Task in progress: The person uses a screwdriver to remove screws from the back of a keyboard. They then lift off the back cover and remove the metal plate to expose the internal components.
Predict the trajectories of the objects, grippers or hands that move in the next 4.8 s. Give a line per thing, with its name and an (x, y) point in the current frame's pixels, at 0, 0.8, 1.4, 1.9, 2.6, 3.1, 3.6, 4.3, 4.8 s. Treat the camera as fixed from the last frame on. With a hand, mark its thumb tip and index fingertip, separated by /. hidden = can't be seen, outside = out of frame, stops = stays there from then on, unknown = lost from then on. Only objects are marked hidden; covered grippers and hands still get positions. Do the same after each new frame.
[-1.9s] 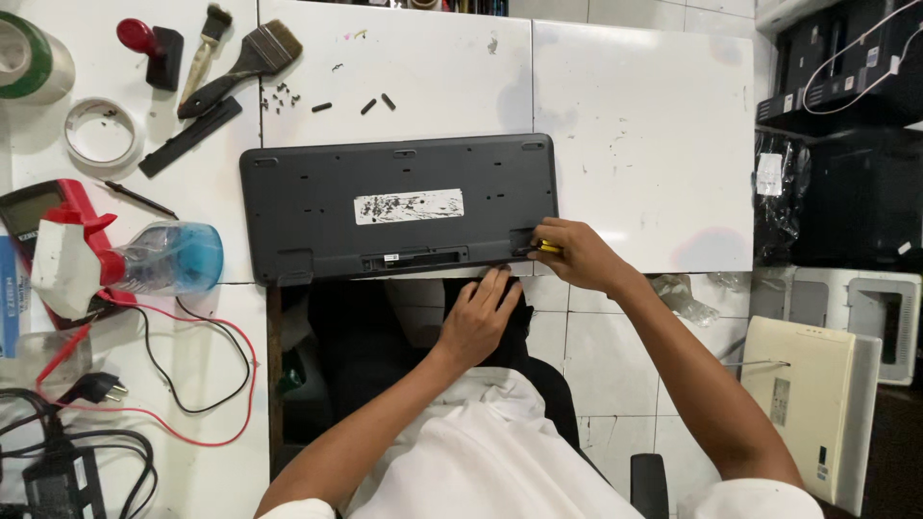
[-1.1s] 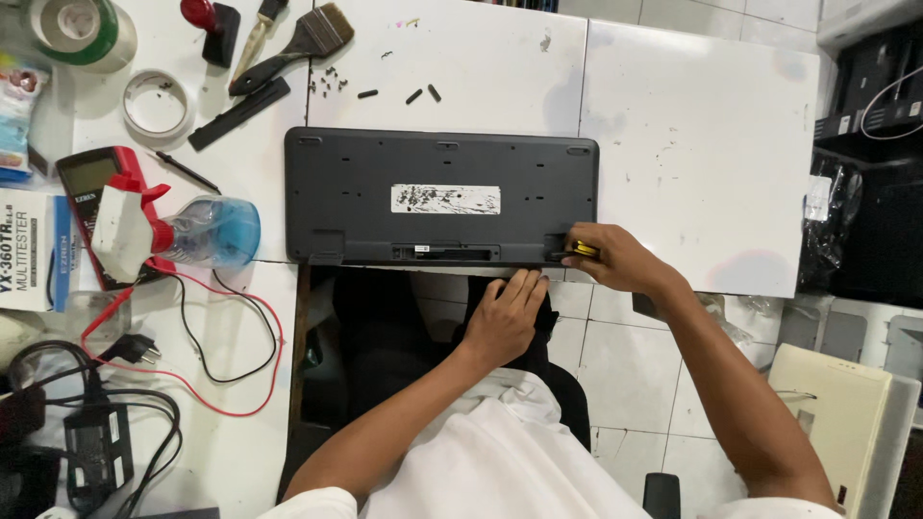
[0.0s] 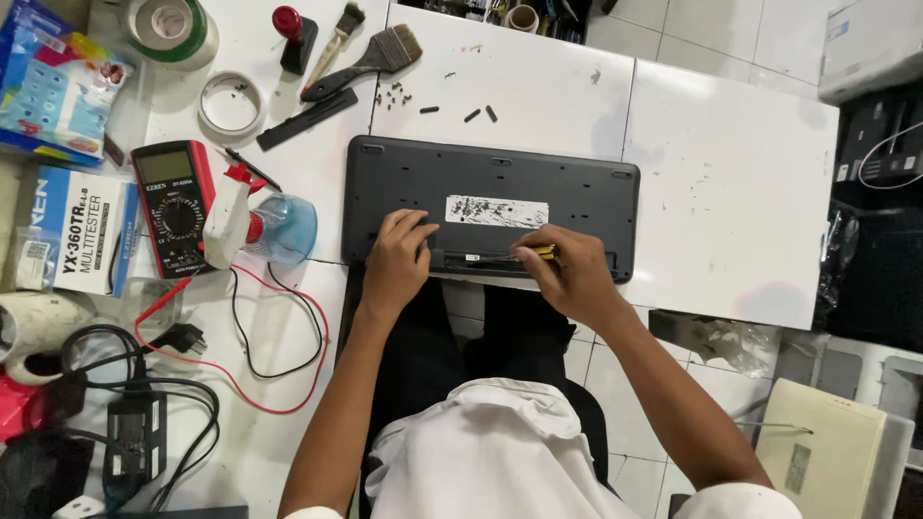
yellow-handled screwdriver: (519, 254) (522, 245) (522, 251) (520, 257) (519, 259) (454, 271) (474, 255) (445, 255) hidden
left hand: (420, 239)/(436, 227) (423, 243)/(436, 231) (424, 243)/(436, 231) (424, 244)/(436, 232) (425, 245)/(437, 232) (451, 263)/(447, 275) (460, 252)/(450, 264) (452, 235)/(450, 254) (454, 239)/(444, 261)
right hand: (517, 246)/(513, 250) (526, 231)/(522, 242) (516, 241)/(519, 248) (518, 248)/(521, 257) (524, 255)/(524, 262) (437, 284)/(447, 265) (457, 260)/(468, 248) (458, 250)/(465, 246) (474, 243)/(467, 242)

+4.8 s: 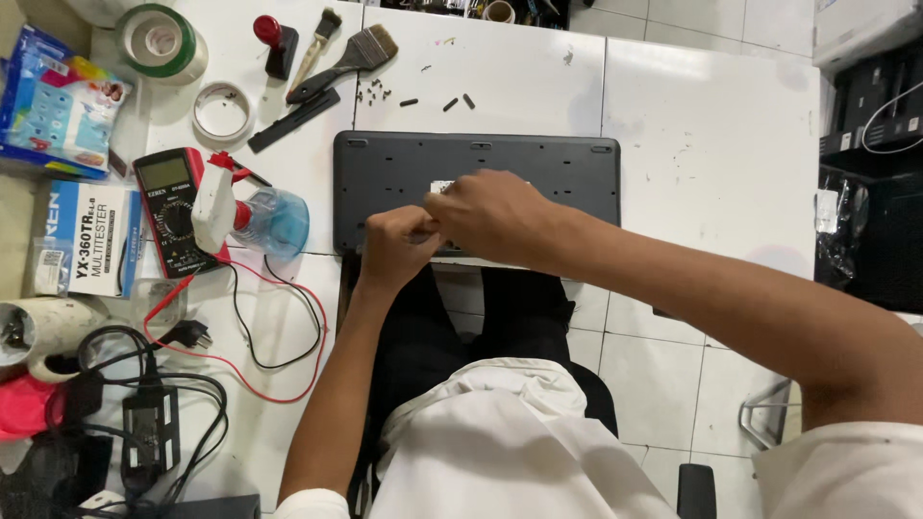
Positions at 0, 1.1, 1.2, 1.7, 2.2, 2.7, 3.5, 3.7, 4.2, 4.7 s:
yellow-handled screwdriver: hidden (461, 206) (469, 203) (527, 218) (565, 225) (601, 227) (574, 228) (548, 233) (544, 232) (553, 214)
left hand: (436, 220)/(427, 241) (427, 241)/(430, 229) (426, 243)/(428, 240) (433, 246)/(433, 252) (437, 246)/(428, 242) (441, 249)/(427, 240) (416, 244)/(425, 234) (411, 247)/(421, 235) (420, 250)/(426, 239) (442, 229)/(444, 225)
right hand: (451, 218)/(444, 217) (476, 205)/(471, 197) (489, 202)/(477, 190) (529, 219)/(514, 203) (557, 227)/(546, 221) (586, 237)/(582, 229) (557, 241)/(551, 229) (541, 245)/(537, 233) (546, 241)/(545, 232) (562, 224)/(561, 217)

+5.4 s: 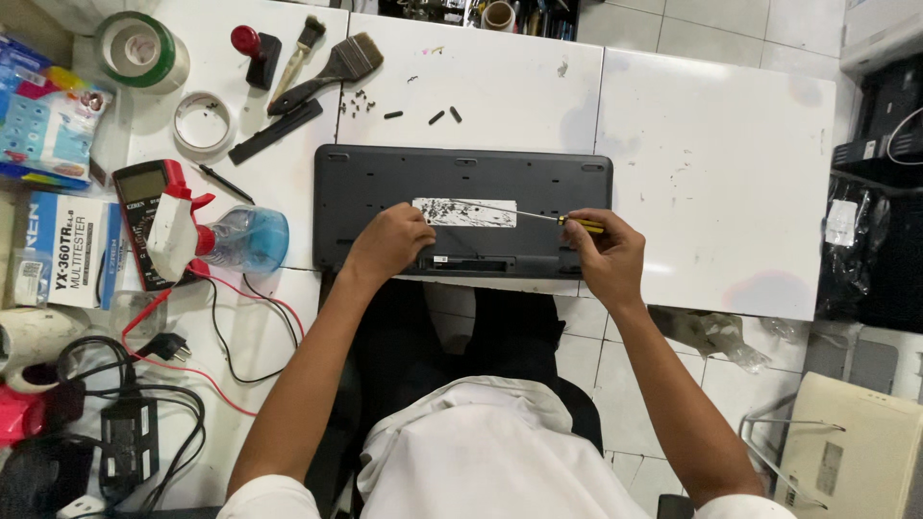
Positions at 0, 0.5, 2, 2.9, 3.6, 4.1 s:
yellow-handled screwdriver: (541, 216) (631, 201) (642, 237) stops
black keyboard back cover: (463, 212) (463, 212) (470, 210) (480, 206) (481, 208) (503, 178)
left hand: (433, 241)/(431, 237) (373, 128)/(372, 129) (596, 271)/(594, 265) (607, 274)/(607, 265) (609, 273)/(610, 264) (602, 214)/(604, 199)
right hand: (569, 224)/(569, 215) (656, 227)/(660, 222) (607, 284)/(605, 269) (606, 272)/(605, 270) (600, 269)/(601, 274) (597, 267)/(599, 267)

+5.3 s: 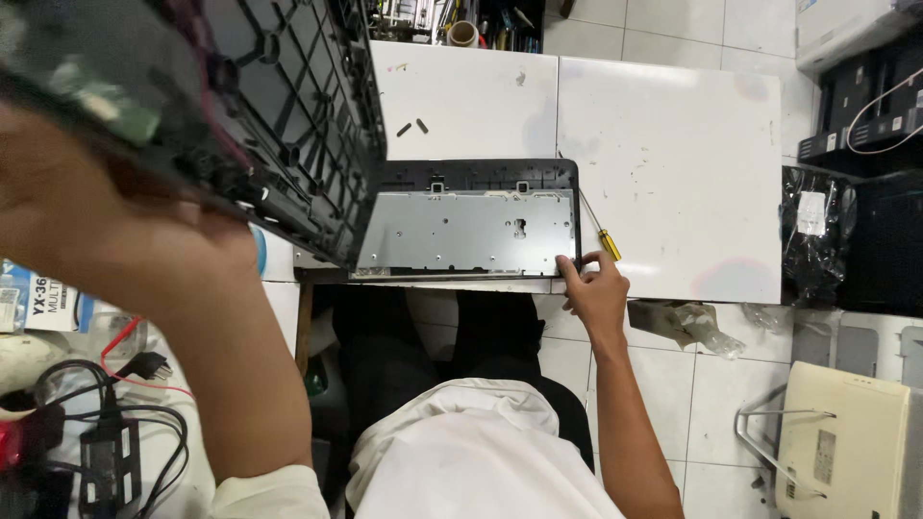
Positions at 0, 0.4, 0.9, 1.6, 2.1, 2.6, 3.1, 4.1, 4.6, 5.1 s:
black keyboard back cover: (216, 115) (346, 130) (432, 165) (437, 212) (444, 223) (655, 147) (711, 159) (686, 152) stops
left hand: (14, 107)/(34, 112) (141, 95)/(168, 51) (280, 173)/(315, 140) (362, 263)/(333, 234) (360, 271)/(338, 239) (455, 255)/(442, 217) (475, 286)/(463, 206) (450, 270)/(455, 202) (432, 285)/(435, 197) (382, 278)/(378, 196)
right hand: (559, 258)/(576, 273) (582, 256)/(547, 223) (612, 254)/(602, 248) (601, 249)/(595, 249) (611, 248)/(601, 249) (723, 254)/(710, 246) (754, 261)/(742, 261) (711, 273)/(697, 297) (648, 259)/(669, 259) (543, 274)/(510, 183)

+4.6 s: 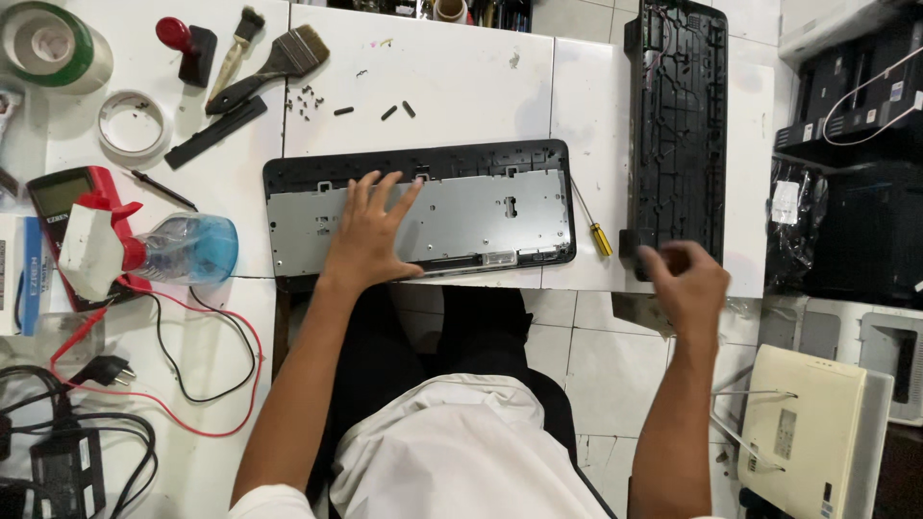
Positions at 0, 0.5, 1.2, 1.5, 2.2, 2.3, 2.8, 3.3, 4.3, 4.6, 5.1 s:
left hand: (416, 276)/(420, 183) (362, 269)/(356, 181) (370, 276)/(362, 198) (371, 300)/(368, 213) (414, 288)/(401, 195) (420, 287)/(410, 194) (426, 288)/(412, 194) (434, 268)/(410, 196) stops
right hand: (639, 250)/(659, 250) (532, 265)/(500, 169) (539, 260)/(505, 173) (541, 261)/(505, 169) (532, 273)/(514, 182) (534, 276)/(514, 185) (479, 266)/(480, 175) (446, 263)/(455, 186) stops

